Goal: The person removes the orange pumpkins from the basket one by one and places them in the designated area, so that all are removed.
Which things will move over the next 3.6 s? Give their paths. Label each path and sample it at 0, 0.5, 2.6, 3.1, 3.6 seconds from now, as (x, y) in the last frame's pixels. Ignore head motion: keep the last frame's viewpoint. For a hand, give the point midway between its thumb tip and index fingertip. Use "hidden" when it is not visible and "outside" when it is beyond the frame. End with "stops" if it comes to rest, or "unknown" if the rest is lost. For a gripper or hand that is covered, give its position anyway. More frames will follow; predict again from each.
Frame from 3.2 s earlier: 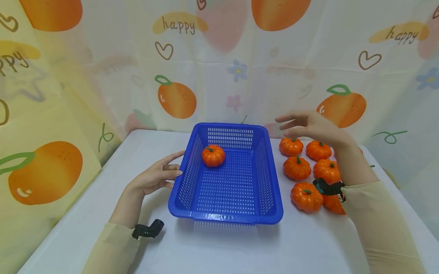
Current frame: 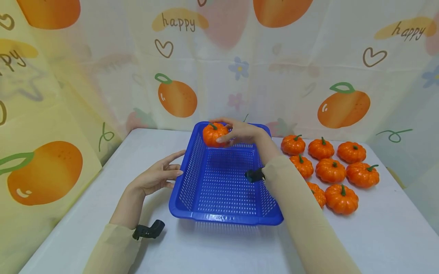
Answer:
small orange pumpkin: (216, 135) (228, 102) hidden (380, 202) (379, 202)
right hand: (210, 132) (225, 98) unknown

